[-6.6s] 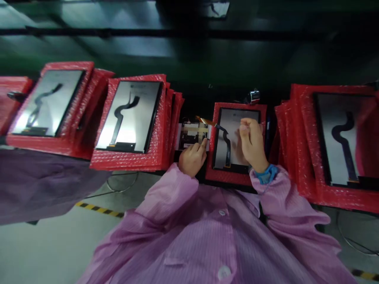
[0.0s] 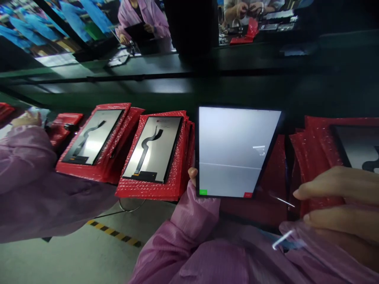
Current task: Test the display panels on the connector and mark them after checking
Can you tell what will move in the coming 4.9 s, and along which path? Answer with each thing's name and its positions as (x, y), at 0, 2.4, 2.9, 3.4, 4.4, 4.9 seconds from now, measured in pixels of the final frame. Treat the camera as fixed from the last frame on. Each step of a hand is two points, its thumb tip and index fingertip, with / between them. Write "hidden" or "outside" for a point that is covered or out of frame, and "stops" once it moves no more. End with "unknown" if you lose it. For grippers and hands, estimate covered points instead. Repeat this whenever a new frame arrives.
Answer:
display panel with black flex cable: hidden hidden (232, 147) (249, 161) (256, 163) (270, 168)

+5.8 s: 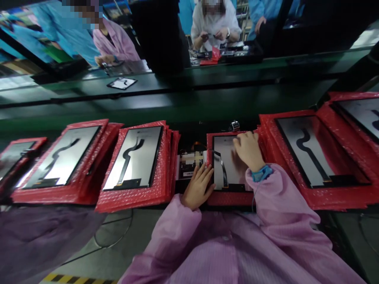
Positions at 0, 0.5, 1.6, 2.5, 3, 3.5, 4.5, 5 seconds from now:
display panel with black flex cable: (232, 163) (230, 162) (230, 162) (233, 160) (204, 160) (135, 158) stops
red bubble wrap sleeve: (232, 170) (232, 170) (232, 170) (232, 166) (193, 156) (136, 163) stops
red bubble wrap sleeve: (314, 158) (314, 158) (314, 158) (314, 158) (314, 158) (314, 158) (323, 157) (324, 157)
left hand: (213, 183)/(215, 170) (206, 147)/(208, 151) (201, 143)/(203, 148) (228, 189)/(208, 163) (173, 178)/(175, 179) unknown
right hand: (233, 140)/(232, 141) (212, 157)/(214, 158) (209, 150)/(211, 156) (252, 124)/(256, 127) (243, 129)/(241, 128) (225, 141)/(224, 138) (299, 190)/(305, 185) (315, 196)/(308, 189)

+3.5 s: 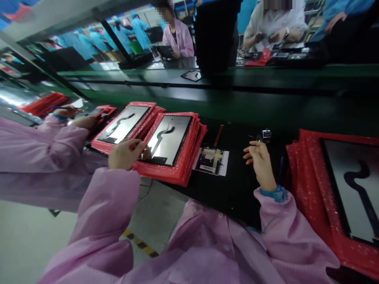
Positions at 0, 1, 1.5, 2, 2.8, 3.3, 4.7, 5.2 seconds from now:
display panel with black flex cable: (356, 189) (356, 189) (368, 193) (320, 198) (248, 175) stops
red bubble wrap sleeve: (349, 196) outside outside (335, 207) (247, 180) (245, 176) stops
right hand: (250, 147)/(249, 144) (329, 233)/(340, 231) (351, 250)/(344, 237) (282, 244)/(277, 232) (251, 219)/(255, 203) (235, 175)/(243, 154) (248, 156)/(234, 162) (233, 161)/(234, 167)

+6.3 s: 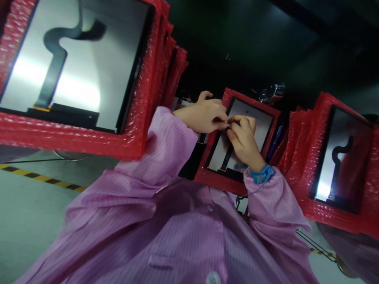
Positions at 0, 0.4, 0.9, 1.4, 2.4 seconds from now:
display panel with black flex cable: (240, 140) (240, 139) (241, 142) (241, 142) (247, 148)
left hand: (226, 125)/(220, 130) (227, 128)/(220, 130) (210, 110)/(209, 114) (201, 140)/(205, 130) (208, 150)/(215, 140)
right hand: (227, 130)/(226, 136) (222, 133)/(223, 135) (239, 128)/(230, 121) (248, 126)/(239, 120) (244, 175)/(255, 162)

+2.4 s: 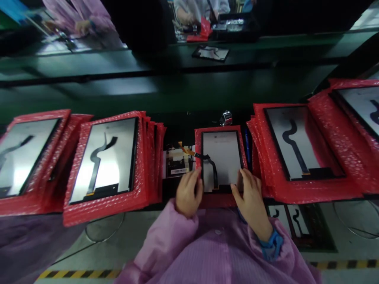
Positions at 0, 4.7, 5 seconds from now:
display panel with black flex cable: (223, 161) (194, 144) (195, 143)
left hand: (195, 176)/(198, 166) (165, 160)/(168, 153) (162, 160)/(171, 149)
right hand: (232, 183)/(238, 169) (229, 106)/(228, 102) (228, 109)/(223, 112)

